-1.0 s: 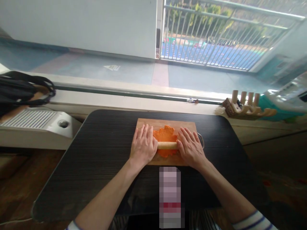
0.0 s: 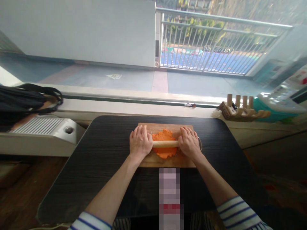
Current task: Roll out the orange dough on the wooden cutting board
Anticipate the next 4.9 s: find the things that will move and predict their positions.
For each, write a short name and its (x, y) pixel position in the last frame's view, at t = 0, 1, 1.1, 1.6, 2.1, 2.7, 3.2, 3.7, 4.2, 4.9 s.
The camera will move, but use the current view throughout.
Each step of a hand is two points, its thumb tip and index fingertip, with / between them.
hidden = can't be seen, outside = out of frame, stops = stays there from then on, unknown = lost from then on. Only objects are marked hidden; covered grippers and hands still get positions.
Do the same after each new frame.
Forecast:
wooden rolling pin: (166, 144) (166, 142) (165, 141) (165, 139) (165, 137) stops
left hand: (147, 133)/(146, 126) (148, 130)/(147, 123) (149, 128)/(146, 121) (149, 124)/(147, 119) (150, 121)/(148, 118) (150, 119)/(148, 116) (150, 118)/(148, 116) (150, 117)/(148, 114) (150, 116)/(148, 114) (150, 123)/(149, 121)
right hand: (182, 136)/(180, 128) (181, 135)/(179, 127) (181, 133)/(179, 126) (180, 129)/(178, 123) (180, 127)/(178, 120) (180, 125)/(178, 119) (180, 123)/(178, 118) (180, 121)/(178, 117) (180, 122)/(178, 118) (179, 127)/(177, 121)

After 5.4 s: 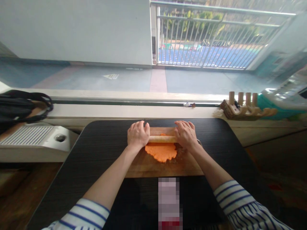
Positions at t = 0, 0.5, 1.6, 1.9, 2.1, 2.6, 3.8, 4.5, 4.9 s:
wooden rolling pin: (162, 139) (162, 137) (163, 133) (163, 132) (163, 132) (162, 134) (163, 146) (162, 157) (162, 161)
left hand: (147, 125)/(145, 124) (147, 122)/(144, 122) (149, 115)/(143, 117) (149, 113)/(143, 115) (149, 113)/(144, 115) (149, 118)/(145, 120) (149, 140)/(143, 132) (147, 161)/(142, 149) (142, 160)/(142, 162)
right hand: (177, 128)/(174, 124) (177, 125)/(175, 121) (178, 120)/(176, 117) (178, 118)/(177, 116) (178, 117)/(177, 116) (176, 120)/(175, 118) (177, 142)/(176, 133) (179, 161)/(178, 147) (181, 167)/(179, 154)

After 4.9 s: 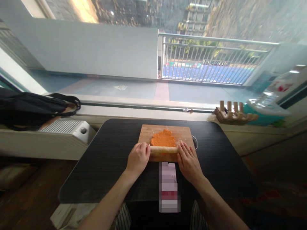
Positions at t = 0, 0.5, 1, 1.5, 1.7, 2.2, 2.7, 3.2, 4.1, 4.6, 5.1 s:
wooden rolling pin: (164, 149) (164, 147) (165, 151) (165, 155) (165, 156) (165, 149) (165, 152) (164, 147) (163, 147) (163, 144) (163, 142)
left hand: (148, 146)/(148, 150) (149, 140)/(150, 135) (154, 147)/(152, 137) (154, 153)/(152, 142) (154, 156)/(153, 143) (154, 144)/(152, 135) (155, 149)/(152, 138) (154, 140)/(152, 132) (153, 140)/(150, 133) (154, 133)/(149, 128) (154, 129)/(149, 125)
right hand: (179, 155)/(177, 146) (176, 142)/(174, 140) (176, 149)/(176, 140) (177, 156)/(176, 145) (177, 159)/(176, 148) (175, 145)/(175, 138) (175, 150)/(176, 141) (174, 140)/(173, 134) (173, 138)/(172, 133) (173, 134)/(172, 129) (173, 132)/(172, 128)

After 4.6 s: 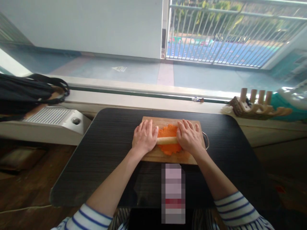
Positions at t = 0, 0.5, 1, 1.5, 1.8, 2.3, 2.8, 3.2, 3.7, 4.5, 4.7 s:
wooden rolling pin: (167, 141) (167, 139) (166, 140) (167, 137) (167, 138) (167, 139) (168, 137) (168, 135) (168, 133) (167, 136) (167, 139)
left hand: (157, 128)/(151, 121) (157, 123)/(151, 117) (156, 127)/(151, 120) (157, 120)/(153, 115) (155, 130)/(155, 125) (157, 129)/(153, 122) (159, 123)/(155, 116) (160, 120)/(156, 113) (162, 116)/(157, 110) (160, 121)/(158, 119) (159, 133)/(156, 126)
right hand: (179, 129)/(178, 123) (180, 127)/(178, 121) (177, 133)/(177, 125) (179, 127)/(177, 121) (178, 130)/(177, 124) (178, 132)/(177, 125) (180, 130)/(178, 123) (180, 130)/(179, 123) (181, 128)/(179, 121) (179, 132)/(177, 126) (178, 137)/(177, 130)

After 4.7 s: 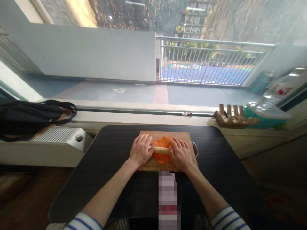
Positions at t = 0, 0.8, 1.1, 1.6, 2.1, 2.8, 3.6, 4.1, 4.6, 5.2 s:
wooden rolling pin: (162, 150) (165, 158) (165, 157) (165, 154) (165, 151) (166, 154) (165, 153) (164, 147) stops
left hand: (155, 144)/(152, 138) (156, 165)/(154, 161) (157, 163)/(152, 154) (157, 152)/(150, 143) (156, 146)/(150, 139) (159, 150)/(150, 140) (158, 146)/(151, 139) (157, 135)/(151, 134) (156, 129)/(151, 131) (155, 140)/(153, 138)
right hand: (171, 147)/(170, 141) (177, 157)/(175, 151) (176, 156)/(173, 150) (174, 147)/(174, 142) (175, 143)/(175, 138) (176, 147)/(177, 139) (176, 148)/(176, 141) (175, 139)/(174, 135) (175, 136)/(173, 131) (176, 140)/(174, 136)

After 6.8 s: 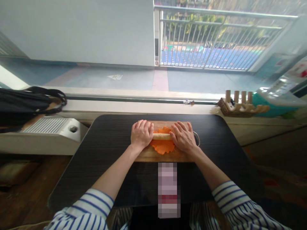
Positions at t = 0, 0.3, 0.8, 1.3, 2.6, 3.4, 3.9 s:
wooden rolling pin: (162, 136) (163, 137) (163, 135) (163, 132) (164, 134) (166, 131) (166, 129)
left hand: (152, 126)/(151, 126) (154, 134)/(152, 129) (154, 125)/(151, 122) (154, 120)/(151, 120) (160, 131)/(154, 125) (161, 120)/(156, 118) (161, 116)/(157, 116)
right hand: (171, 133)/(171, 127) (172, 132)/(171, 127) (173, 126)/(171, 123) (173, 124)/(172, 120) (172, 129)/(173, 124) (175, 123)/(174, 118) (175, 120)/(174, 116)

